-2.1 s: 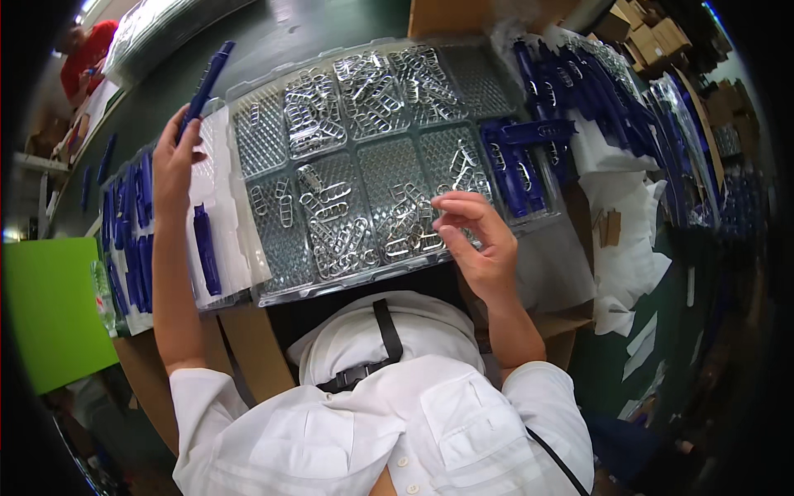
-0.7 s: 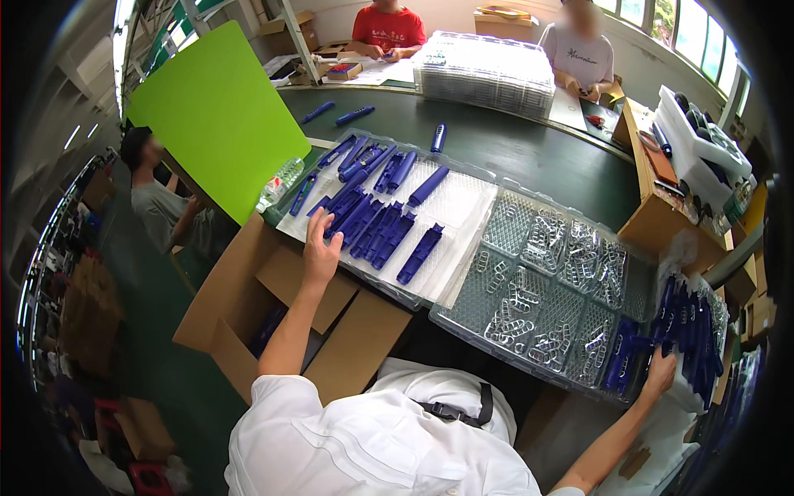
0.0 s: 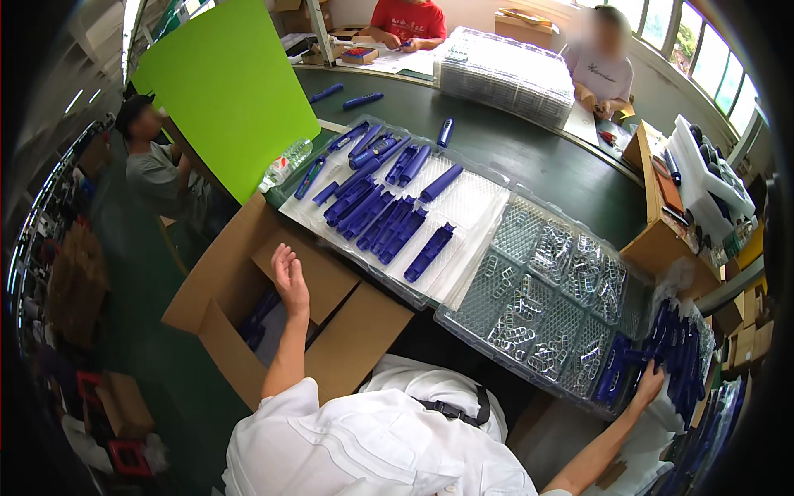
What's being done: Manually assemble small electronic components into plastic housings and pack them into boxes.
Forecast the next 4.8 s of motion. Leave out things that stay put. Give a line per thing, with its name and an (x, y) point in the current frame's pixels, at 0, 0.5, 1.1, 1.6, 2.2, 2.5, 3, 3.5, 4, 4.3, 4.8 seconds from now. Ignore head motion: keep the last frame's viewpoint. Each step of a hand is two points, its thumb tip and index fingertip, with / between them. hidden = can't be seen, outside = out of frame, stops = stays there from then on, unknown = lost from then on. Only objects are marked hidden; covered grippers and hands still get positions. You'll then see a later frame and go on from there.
blue plastic housing: hidden hidden hidden hidden (238, 339) (232, 303) (385, 284) (446, 296) (499, 301) (486, 303) (486, 307)
open cardboard box: (279, 308) (282, 316) (279, 327) (292, 334) (281, 313) stops
left hand: (294, 259)/(288, 246) (248, 327)/(254, 333) (251, 385)/(241, 373) (258, 353)/(250, 345) (248, 341)/(238, 345) (230, 302)/(238, 302) (373, 289)/(391, 280) (436, 293)/(454, 295) (498, 318)/(504, 307) (481, 313)/(491, 306) (480, 319)/(490, 312)
right hand: (653, 358)/(657, 365) (604, 364)/(616, 353) (554, 355)/(562, 344) (572, 327)/(573, 323) (572, 332)/(573, 325) (573, 311)/(581, 301) (537, 293)/(539, 287) (540, 311)/(542, 307) (522, 307)/(524, 300) (524, 305)/(524, 302) (530, 312)/(535, 293)

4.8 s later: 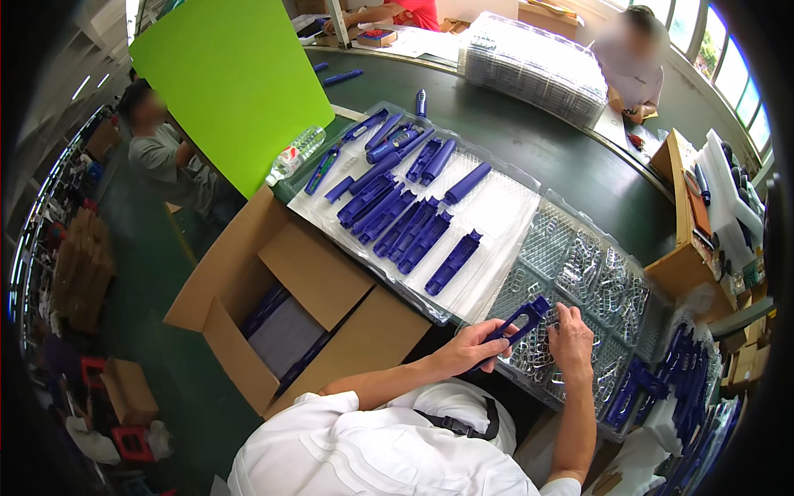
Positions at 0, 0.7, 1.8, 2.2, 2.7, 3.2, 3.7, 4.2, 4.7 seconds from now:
blue plastic housing: (512, 327) (512, 331) (528, 339) (467, 274) (430, 251) (524, 356) (533, 367) (532, 368) (542, 374)
chrome oval grille insert: hidden (569, 349) (559, 368) (584, 382) (583, 371) (544, 361) (533, 368) (531, 370) hidden
left hand: (505, 342)/(515, 333) (510, 353)/(516, 338) (525, 373)/(530, 346) (465, 271)/(481, 270) (434, 256)/(439, 245) (506, 370)/(524, 355) (509, 382)/(526, 372) (520, 380)/(525, 374) (528, 392)/(536, 372)
right hand: (553, 329)/(560, 310) (575, 344)/(574, 344) (565, 365)/(559, 357) (590, 381)/(593, 370) (593, 373)/(594, 361) (553, 366)/(564, 355) (549, 361)/(556, 360) (537, 368)/(546, 349) (546, 376)/(563, 360)

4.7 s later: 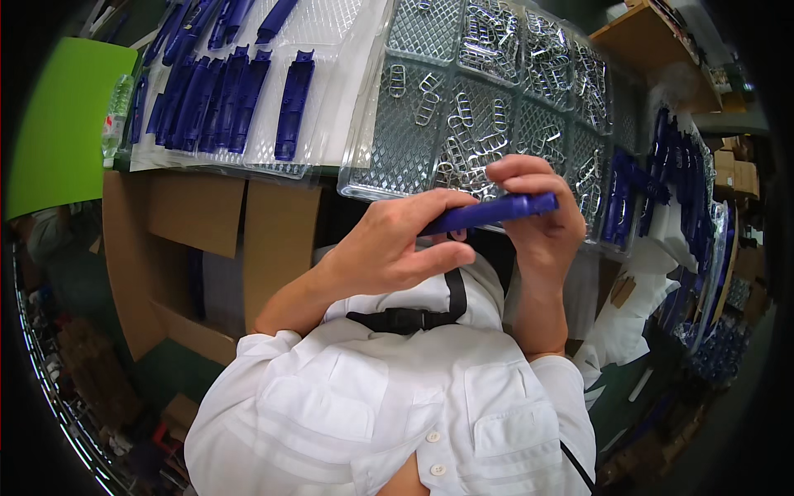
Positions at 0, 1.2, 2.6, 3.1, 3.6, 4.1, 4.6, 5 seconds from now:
blue plastic housing: (484, 213) (489, 227) (501, 260) (514, 258) (511, 257) (509, 248) (647, 245) (630, 201)
chrome oval grille insert: hidden (506, 228) (497, 258) (516, 254) (512, 261) (510, 241) (649, 242) hidden
left hand: (471, 251)/(473, 210) (453, 256)/(462, 204) (489, 243)/(479, 167) (520, 246)/(514, 159) (513, 251)/(510, 169) (513, 225)/(504, 157) (511, 243)/(537, 179) (469, 245)/(497, 212)
right hand: (492, 214)/(509, 183) (534, 219)/(534, 198) (518, 258)/(491, 218) (530, 309)/(507, 256) (525, 309)/(514, 261) (522, 300)/(514, 253) (627, 263)/(648, 258) (603, 202)/(621, 204)

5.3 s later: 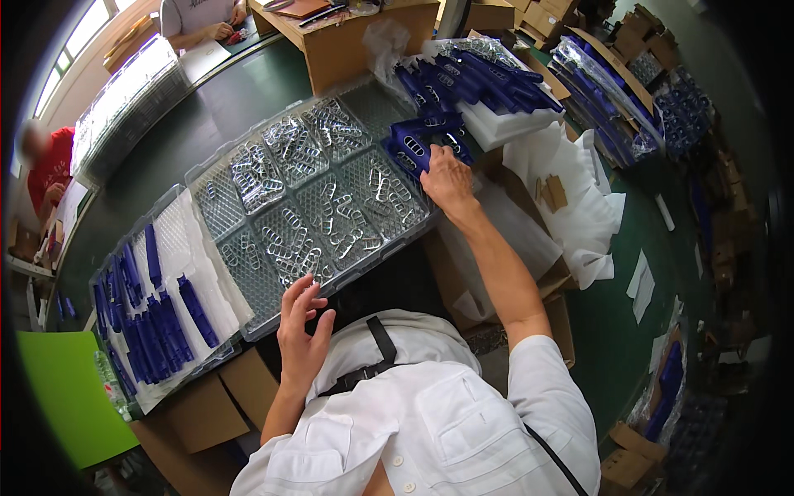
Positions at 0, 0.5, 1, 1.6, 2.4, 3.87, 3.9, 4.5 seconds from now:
bunch of blue housings with chrome inserts: (428, 141) (425, 102) (394, 114) (391, 118) (386, 124) stops
blue plastic housing: hidden hidden hidden hidden hidden (295, 267) (294, 268) (273, 268)
open cardboard box: (211, 424) (211, 424) (211, 424) (250, 472) (233, 443) stops
left hand: (330, 313)/(319, 285) (318, 303)/(307, 279) (239, 457)/(237, 446) outside (246, 463)/(239, 466) (308, 284)/(304, 262) (306, 285)/(300, 262) (299, 286)/(282, 268)
right hand: (426, 169)/(434, 154) (443, 124)/(445, 102) (405, 118)/(409, 95) (328, 136)/(319, 131) (285, 157)/(277, 150) (346, 286)/(332, 280) (347, 287)/(332, 283) (337, 273)/(330, 265)

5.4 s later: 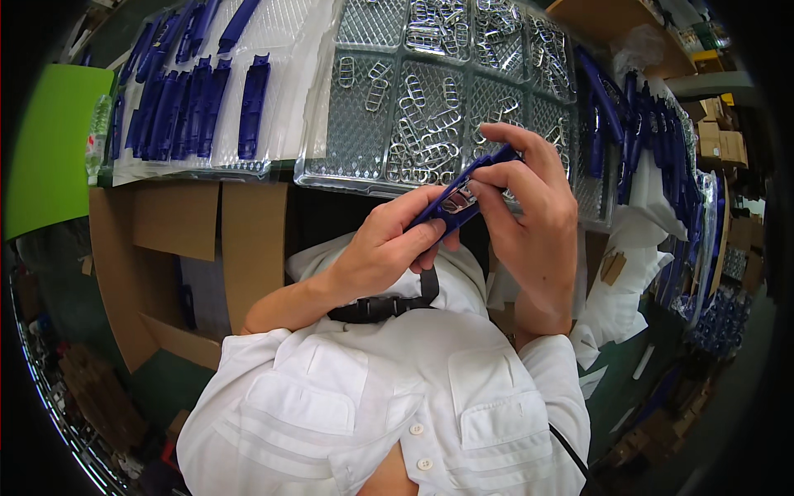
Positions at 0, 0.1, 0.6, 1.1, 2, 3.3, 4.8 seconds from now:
blue plastic housing: (459, 198) (457, 197) (463, 205) (461, 193) (446, 183) (459, 199) (453, 176)
chrome oval grille insert: (458, 198) (456, 197) (457, 210) (459, 196) (493, 195) (455, 199) (454, 173)
left hand: (438, 226)/(460, 201) (436, 225)/(458, 201) (450, 221)/(456, 210) (455, 210)/(453, 197) (443, 216)/(447, 185) (442, 214)/(449, 208) (438, 184)/(437, 186)
right hand: (485, 183)/(488, 175) (479, 182)/(486, 176) (470, 193)/(491, 168) (477, 188)/(517, 146) (511, 194)/(523, 181) (480, 186)/(502, 159) (455, 168)/(461, 144)

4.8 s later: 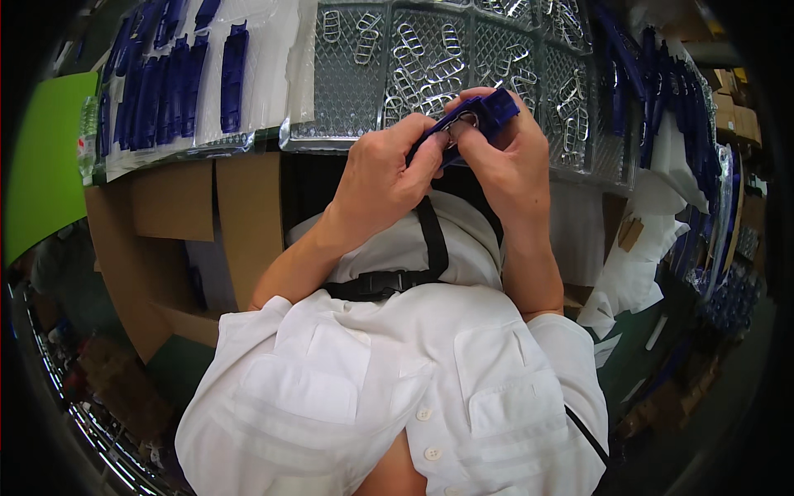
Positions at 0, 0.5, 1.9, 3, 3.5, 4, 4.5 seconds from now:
blue plastic housing: (457, 131) (451, 159) (459, 146) (462, 146) (464, 148) (467, 130) (460, 149)
chrome oval grille insert: (458, 128) (458, 148) (458, 149) (458, 144) (458, 147) hidden hidden
left hand: (440, 141)/(438, 143) (452, 167)/(456, 162) (443, 176)/(462, 143) (448, 157)/(441, 167) (444, 153)/(442, 148) (440, 135)/(440, 132) (440, 192)/(457, 159)
right hand: (459, 123)/(464, 95) (480, 138)/(510, 103) (483, 136)/(492, 137) (462, 136)/(475, 132) (464, 141)/(470, 125) (470, 126)/(467, 108) (487, 126)/(479, 101)

